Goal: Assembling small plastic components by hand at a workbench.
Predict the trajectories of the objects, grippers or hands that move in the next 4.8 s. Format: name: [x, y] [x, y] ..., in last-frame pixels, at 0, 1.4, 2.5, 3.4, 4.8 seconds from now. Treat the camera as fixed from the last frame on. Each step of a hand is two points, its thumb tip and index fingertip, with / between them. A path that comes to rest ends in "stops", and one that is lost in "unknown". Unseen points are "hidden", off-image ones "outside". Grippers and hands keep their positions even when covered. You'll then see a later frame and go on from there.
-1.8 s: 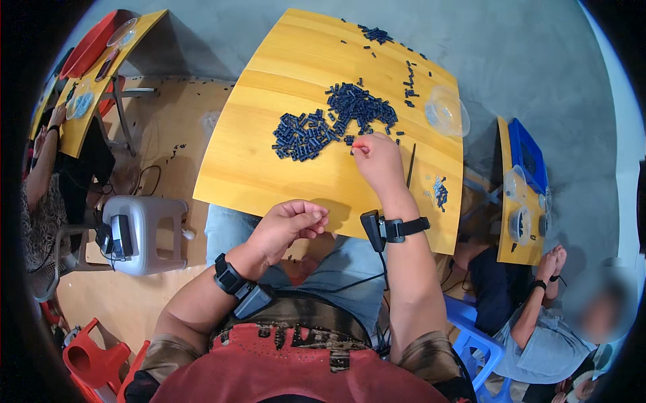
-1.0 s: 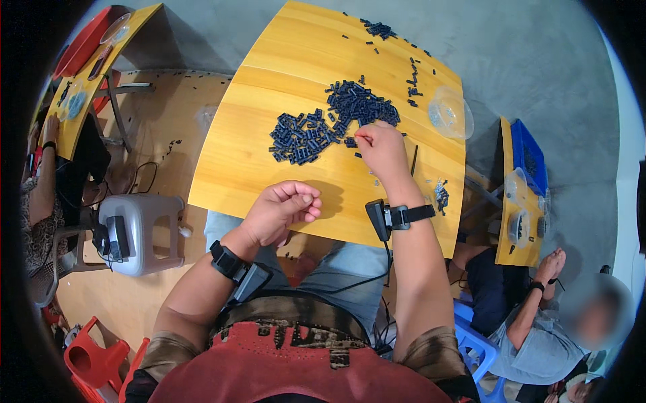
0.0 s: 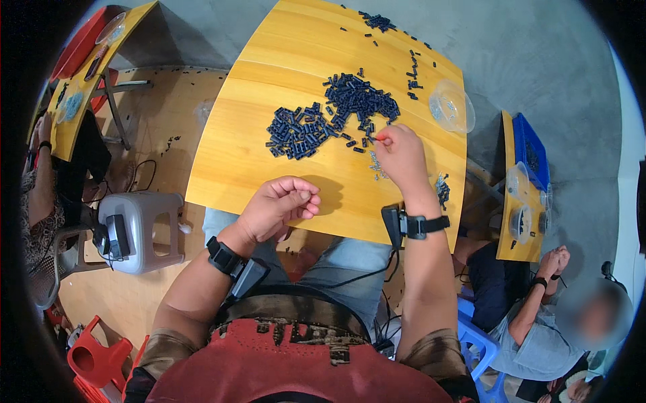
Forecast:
small black plastic shell: [372, 139] [345, 177] stops
small black plastic shell: hidden hidden [347, 133] [340, 218] [338, 239]
left hand: [303, 194]/[312, 193] [302, 192]/[311, 190] [304, 194]/[313, 193] [329, 222]/[333, 213] [333, 242]/[338, 224]
right hand: [378, 146]/[381, 143] [380, 177]/[381, 174] [349, 139]/[353, 138] [340, 227]/[345, 219] [338, 249]/[343, 237]

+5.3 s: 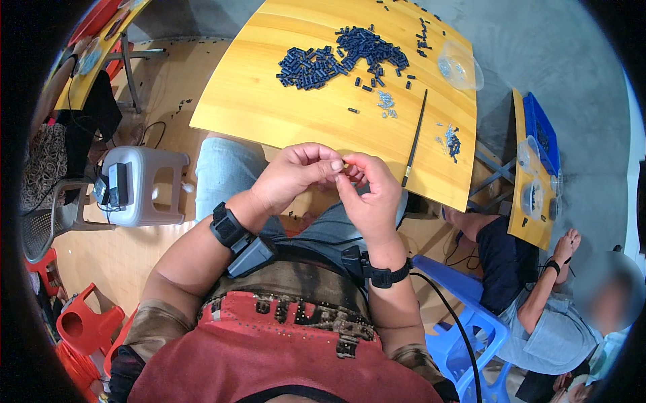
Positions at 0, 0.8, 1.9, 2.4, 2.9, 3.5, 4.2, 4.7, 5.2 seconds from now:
small black plastic shell: [344, 164] [332, 139] [329, 140] [328, 139] [328, 140] stops
left hand: [336, 161]/[341, 163] [324, 139]/[326, 144] [327, 136]/[326, 147] [326, 136]/[325, 147] [325, 137]/[326, 148] [326, 139]/[325, 149] [326, 138]/[326, 149] [324, 145]/[328, 148] [322, 145]/[324, 149]
right hand: [339, 177]/[347, 163] [389, 132]/[391, 128] [381, 121]/[382, 119] [385, 126]/[387, 123] [394, 123]/[395, 121] [393, 131]/[396, 131] [384, 125]/[385, 126] [372, 135]/[377, 134] [363, 145]/[360, 139]

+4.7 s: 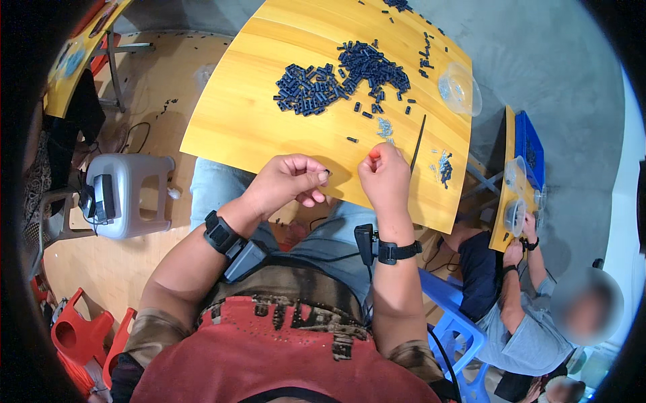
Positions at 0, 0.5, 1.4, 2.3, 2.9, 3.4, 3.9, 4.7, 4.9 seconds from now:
small black plastic shell: [327, 173] [324, 177] [335, 200] [335, 201] [334, 194] [334, 194] [330, 191] [318, 172] [322, 176]
tiny metal spring: hidden [356, 168] [343, 200] [337, 198] [335, 194] hidden hidden [321, 173] [326, 177]
left hand: [322, 178]/[325, 179] [321, 179]/[322, 180] [330, 205]/[333, 203] [330, 207]/[335, 204] [327, 199]/[331, 200] [326, 193]/[330, 197] [323, 188]/[327, 191] [312, 174]/[316, 176] [315, 178]/[320, 180]
right hand: [369, 162]/[374, 161] [360, 174]/[357, 167] [353, 200]/[349, 191] [341, 201]/[339, 196] [334, 208]/[338, 189] [330, 208]/[337, 190] [329, 202]/[332, 186] [356, 144]/[358, 140] [356, 145]/[357, 141]

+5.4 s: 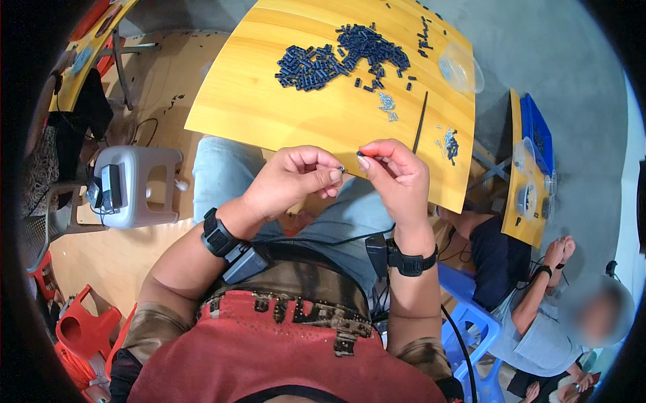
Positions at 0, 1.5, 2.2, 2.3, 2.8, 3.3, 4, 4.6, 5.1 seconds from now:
small black plastic shell: [360, 154] [343, 203] [341, 203] [341, 201] [347, 188] [347, 187] [343, 192] [339, 204] [331, 217]
small black plastic shell: [341, 170] [341, 198] [339, 193] [339, 193] [338, 189] [341, 189] [340, 192] [337, 204] [329, 217]
tiny metal spring: [345, 169] hidden hidden hidden [341, 189] [343, 189] hidden hidden hidden
left hand: [335, 175]/[339, 173] [332, 198]/[338, 201] [334, 201]/[337, 205] [334, 198]/[337, 202] [329, 193]/[333, 192] [330, 191]/[336, 190] [330, 192]/[334, 196] [327, 200]/[334, 205] [326, 209]/[333, 214]
right hand: [362, 162]/[364, 153] [358, 203]/[353, 200] [354, 204]/[350, 198] [354, 201]/[348, 196] [362, 191]/[356, 183] [354, 191]/[353, 182] [354, 195]/[352, 187] [352, 206]/[348, 200] [349, 220]/[341, 216]

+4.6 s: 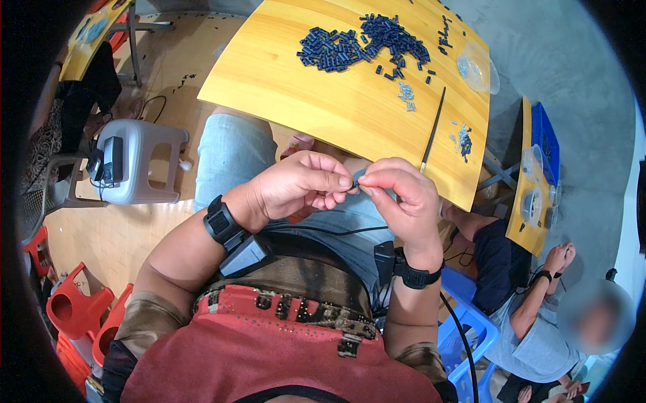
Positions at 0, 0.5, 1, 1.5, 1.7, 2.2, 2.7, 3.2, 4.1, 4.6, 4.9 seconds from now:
small black plastic shell: [357, 184] [348, 197] [362, 173] [361, 158] [360, 156] [349, 156] stops
small black plastic shell: [353, 185] [344, 198] [358, 175] [357, 160] [356, 158] hidden hidden hidden hidden hidden hidden
left hand: [343, 181]/[350, 187] [342, 190]/[348, 197] [348, 173]/[353, 179] [346, 159]/[355, 165] [346, 155]/[356, 162] [339, 156]/[350, 161] [338, 164]/[344, 171] [336, 159]/[344, 165] stops
right hand: [369, 189]/[366, 182] [365, 203]/[358, 197] [368, 185]/[364, 165] [348, 176]/[363, 146] [349, 171]/[363, 143] [342, 172]/[350, 148] [342, 178]/[352, 158] [345, 172]/[357, 165] [345, 171]/[353, 167] [347, 168]/[357, 156] [349, 165]/[357, 152]

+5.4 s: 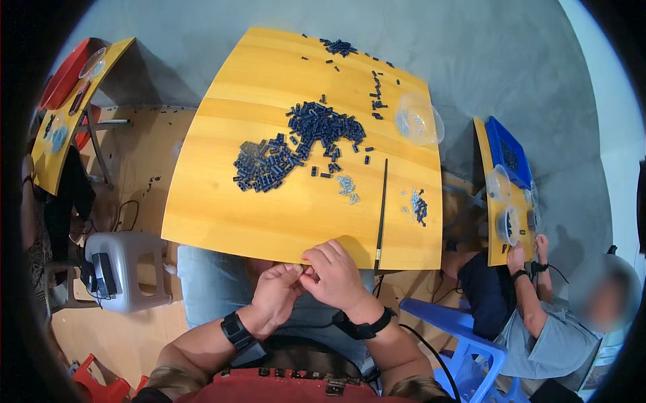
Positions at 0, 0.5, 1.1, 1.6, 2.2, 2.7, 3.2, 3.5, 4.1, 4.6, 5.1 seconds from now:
small black plastic shell: [305, 268] [333, 279] [361, 288] hidden hidden hidden hidden hidden hidden hidden hidden
small black plastic shell: [326, 175] [326, 175] [326, 175] [326, 175] [326, 175] [326, 175] [325, 174] [323, 174] [300, 231] [307, 250] [310, 257]
left hand: [296, 269]/[303, 271] [292, 268]/[301, 272] [316, 294]/[321, 298] [310, 287]/[317, 291] [312, 281]/[319, 284] [270, 228]/[281, 231] [269, 217]/[278, 220] [270, 216]/[279, 218] [289, 224]/[292, 223] [298, 244]/[297, 241] [297, 252]/[303, 243]
right hand: [306, 273]/[308, 260] [300, 282]/[306, 274] [355, 296]/[359, 288] [402, 267]/[404, 263] [409, 271]/[407, 267] [324, 210]/[325, 210] [322, 178]/[326, 169] [317, 176]/[321, 165] [307, 242]/[307, 228] [308, 260]/[310, 247] [318, 261]/[319, 257]

